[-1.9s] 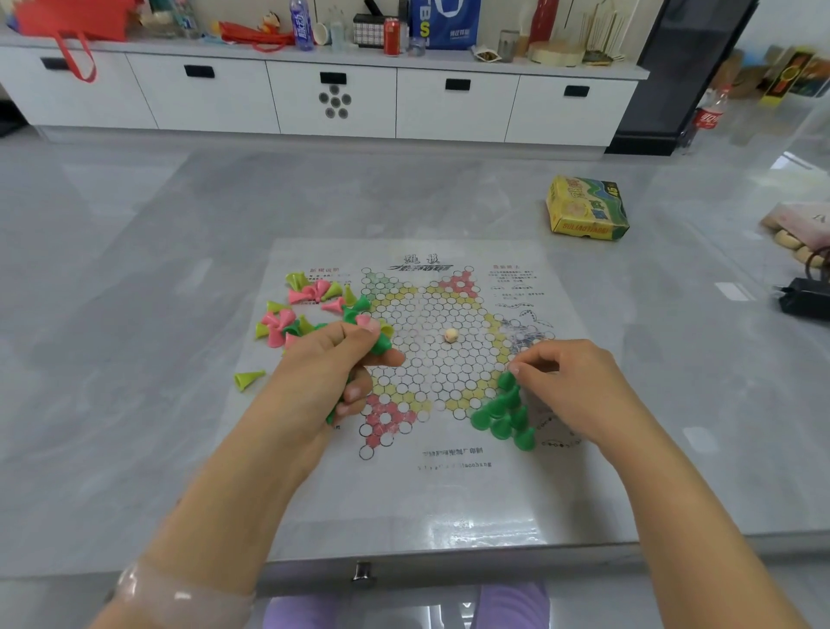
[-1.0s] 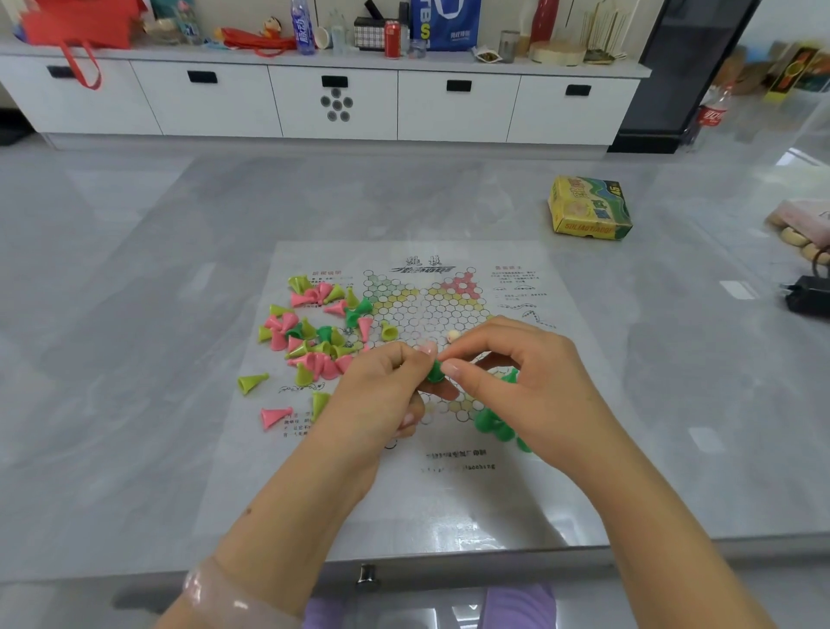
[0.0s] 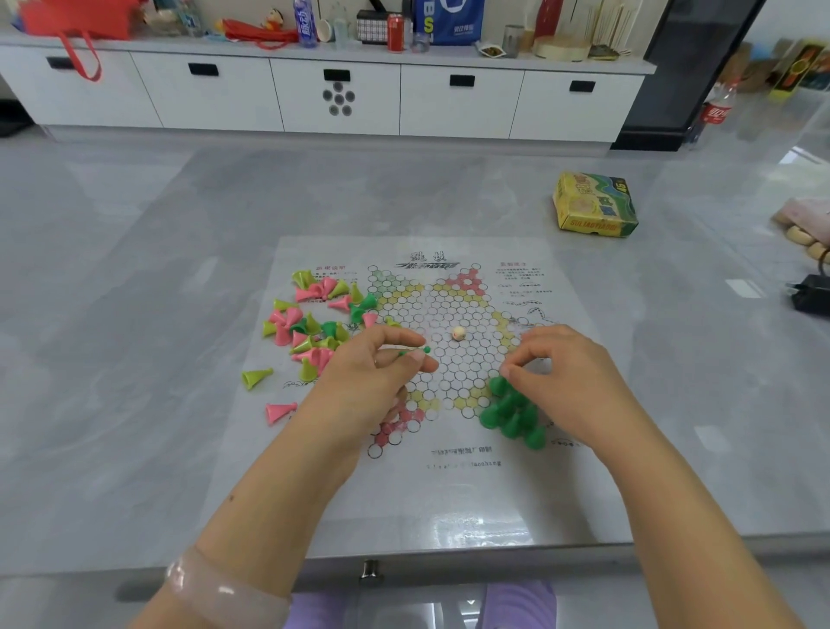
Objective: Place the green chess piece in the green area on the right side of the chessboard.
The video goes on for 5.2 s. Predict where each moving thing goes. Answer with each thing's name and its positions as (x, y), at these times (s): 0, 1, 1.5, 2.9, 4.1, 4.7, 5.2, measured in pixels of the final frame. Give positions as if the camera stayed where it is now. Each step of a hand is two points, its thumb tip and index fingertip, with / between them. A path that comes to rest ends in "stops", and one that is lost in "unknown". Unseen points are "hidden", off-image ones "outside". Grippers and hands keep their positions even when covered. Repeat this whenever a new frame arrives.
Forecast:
green cone piece: (421, 350) (440, 359) (449, 367) (484, 332) (481, 331) (496, 327) (494, 333)
handful of green cone pieces: hidden hidden hidden hidden hidden (350, 289) (303, 334)
left hand: (420, 352)/(430, 342) (431, 351)/(439, 345) (442, 341)/(454, 336) (344, 315)/(337, 306) (353, 289)/(356, 288) (371, 273)/(350, 280) (308, 310)/(307, 328)
right hand: (504, 362)/(501, 368) (487, 337)/(470, 335) (450, 349)/(441, 354) (497, 305)/(492, 322) (495, 298)/(488, 316) (505, 297)/(500, 313) (506, 307)/(497, 320)

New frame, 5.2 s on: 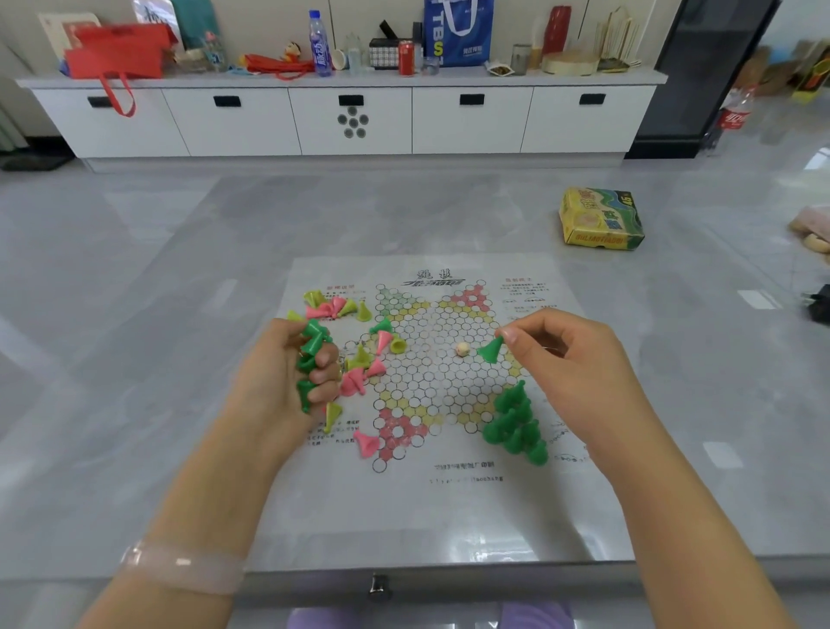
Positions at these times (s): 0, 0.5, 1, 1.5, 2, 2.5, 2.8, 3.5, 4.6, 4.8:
green cone piece: (490, 350) (491, 367) (487, 411) stops
green cone piece: hidden hidden (376, 348) (371, 350) (370, 350) (379, 356) (381, 354) (383, 357) (452, 388) (465, 420)
handful of green cone pieces: (310, 353) (330, 360) (348, 380) (347, 380) (345, 381) (353, 384) (352, 384) (356, 385) hidden hidden
left hand: (315, 330)/(313, 347) (341, 316)/(347, 331) (370, 337)/(393, 330) (363, 341)/(388, 335) (362, 341)/(387, 337) (371, 346)/(395, 339) (371, 346)/(395, 340) (373, 349)/(395, 341) (397, 354)/(409, 386) (396, 356)/(418, 364)
right hand: (502, 325)/(493, 337) (495, 345)/(490, 354) (482, 391)/(479, 396) (483, 392)/(479, 395) (484, 392)/(480, 395) (486, 386)/(483, 389) (486, 387)/(483, 391) (486, 392)/(481, 393) (461, 379)/(459, 385) (465, 403)/(465, 409)

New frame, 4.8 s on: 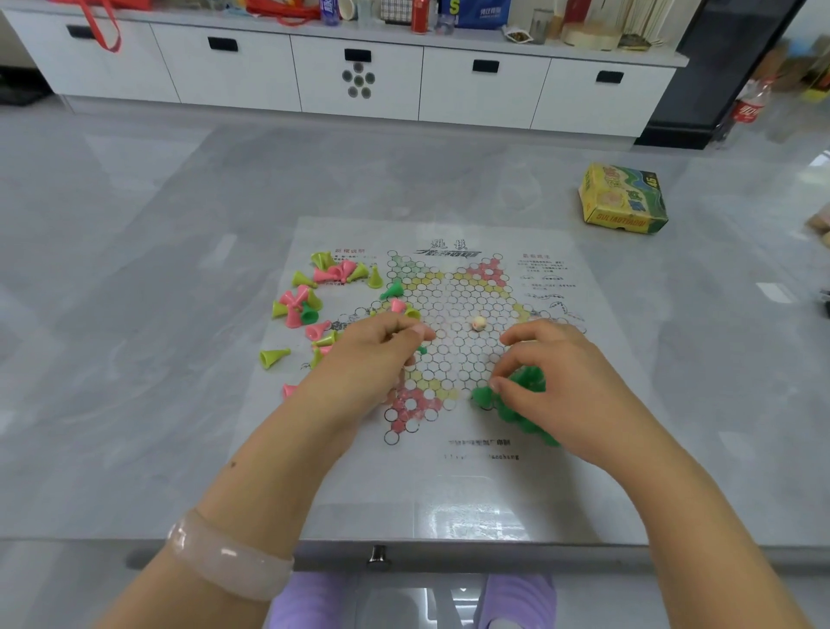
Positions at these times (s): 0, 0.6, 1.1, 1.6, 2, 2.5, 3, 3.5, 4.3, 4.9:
green cone piece: (423, 350) (420, 341) (434, 349) (455, 356) (456, 359) (484, 327) (517, 309) (531, 303) (566, 293) (578, 295)
left hand: (416, 325)/(440, 336) (412, 335)/(444, 322) (421, 343)/(451, 324) (443, 343)/(471, 327) (445, 341)/(472, 327) (374, 299)/(391, 305) (315, 299)/(293, 315) (316, 282)/(303, 285) (423, 288)/(389, 288) (412, 248)/(388, 262)
right hand: (486, 379)/(485, 385) (483, 381)/(484, 382) (482, 353)/(469, 347) (460, 350)/(456, 352) (458, 349)/(451, 347) (493, 314)/(486, 321) (522, 294)/(520, 302) (536, 284)/(533, 296) (569, 276)/(569, 279) (584, 279)/(582, 281)

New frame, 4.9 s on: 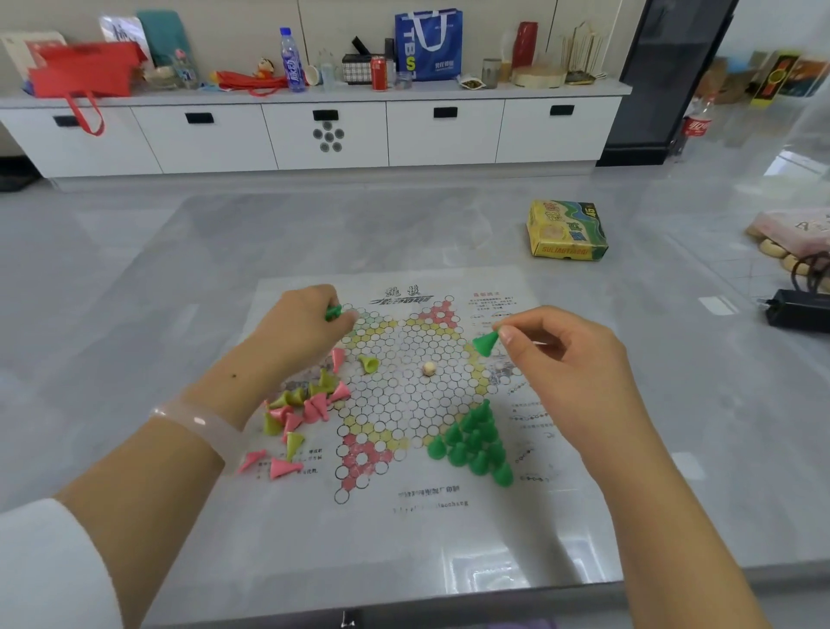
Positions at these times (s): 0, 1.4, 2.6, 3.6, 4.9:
green cone piece: (485, 344) (474, 396) (458, 398) stops
green cone piece: hidden (351, 400) (385, 401) (463, 403) (445, 409)
green cone piece: hidden (332, 398) (362, 408) (356, 394) (403, 387)
left hand: (355, 304)/(332, 320) (374, 394)/(367, 398) (407, 401)/(412, 391) (372, 385)/(393, 386) (371, 389)/(385, 362)
right hand: (497, 325)/(489, 329) (483, 375)/(475, 380) (392, 384)/(385, 388) (462, 381)/(461, 388) (413, 372)/(407, 374)

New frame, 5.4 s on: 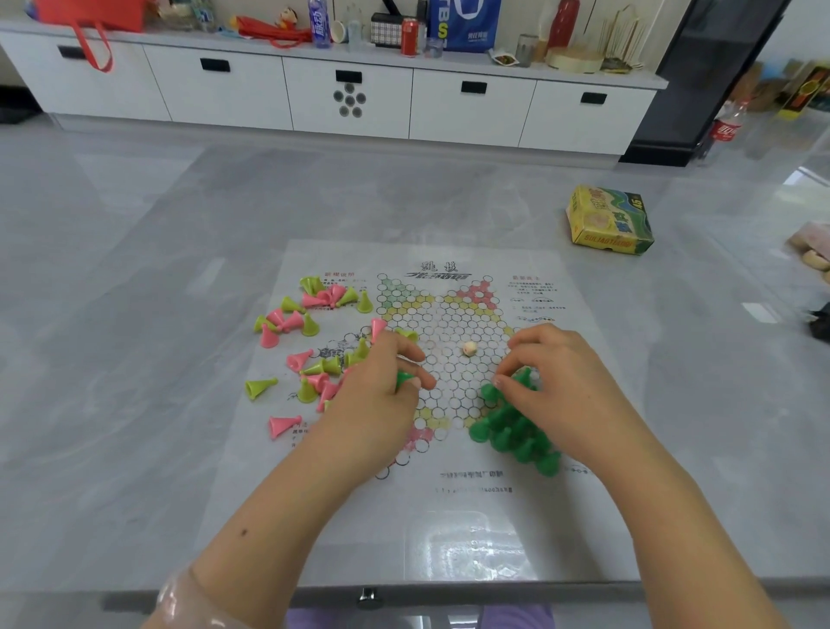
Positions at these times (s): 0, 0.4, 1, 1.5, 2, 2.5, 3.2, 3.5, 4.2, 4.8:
green cone piece: (405, 380) (396, 379) (392, 370) (423, 376) (427, 383) (481, 402) (478, 410) stops
left hand: (407, 371)/(427, 350) (422, 356)/(427, 360) (407, 362)/(421, 361) (408, 349)/(424, 351) (416, 348)/(434, 352) (380, 379)/(414, 360) (416, 357)/(425, 358) (415, 351)/(423, 357) (423, 363)/(442, 351) (423, 361)/(442, 350)
right hand: (489, 372)/(490, 376) (493, 373)/(491, 377) (489, 377)/(490, 382) (489, 355)/(478, 354) (432, 377)/(426, 375) (480, 380)/(480, 388) (475, 390)/(473, 394) stops

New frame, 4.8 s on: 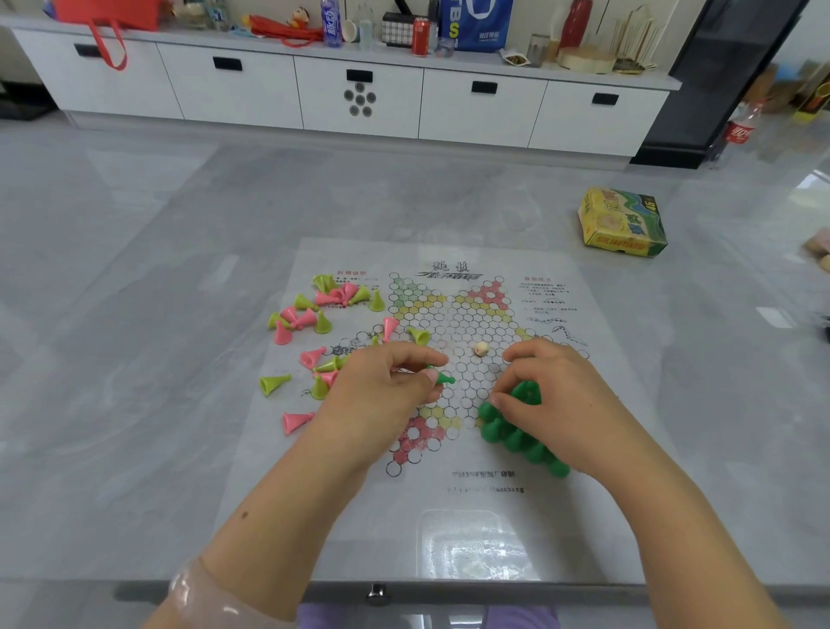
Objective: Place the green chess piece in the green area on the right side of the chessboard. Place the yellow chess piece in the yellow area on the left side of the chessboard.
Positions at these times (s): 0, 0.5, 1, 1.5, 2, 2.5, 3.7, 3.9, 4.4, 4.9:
green cone piece: (444, 379) (451, 378) (448, 377) (474, 368) (481, 406) (472, 419) (470, 420) (470, 420) hidden hidden
handful of yellow-green cone pieces: hidden hidden hidden hidden hidden hidden hidden (343, 334) (264, 349) (240, 346)
left hand: (436, 361)/(456, 349) (444, 364)/(459, 355) (435, 359)/(447, 351) (372, 350)/(377, 315) (346, 356)/(360, 326) (345, 353)/(358, 344) (345, 323)/(352, 321) (335, 316)/(345, 313) (280, 316)/(293, 313) (253, 314)/(267, 311)
right hand: (484, 391)/(486, 394) (461, 368)/(449, 368) (459, 368)/(455, 375) (487, 356)/(479, 358) (480, 388)/(482, 397) (466, 399)/(468, 404) (465, 366)/(455, 365) (432, 359)/(420, 362) (383, 345)/(337, 303) (361, 348)/(338, 338)

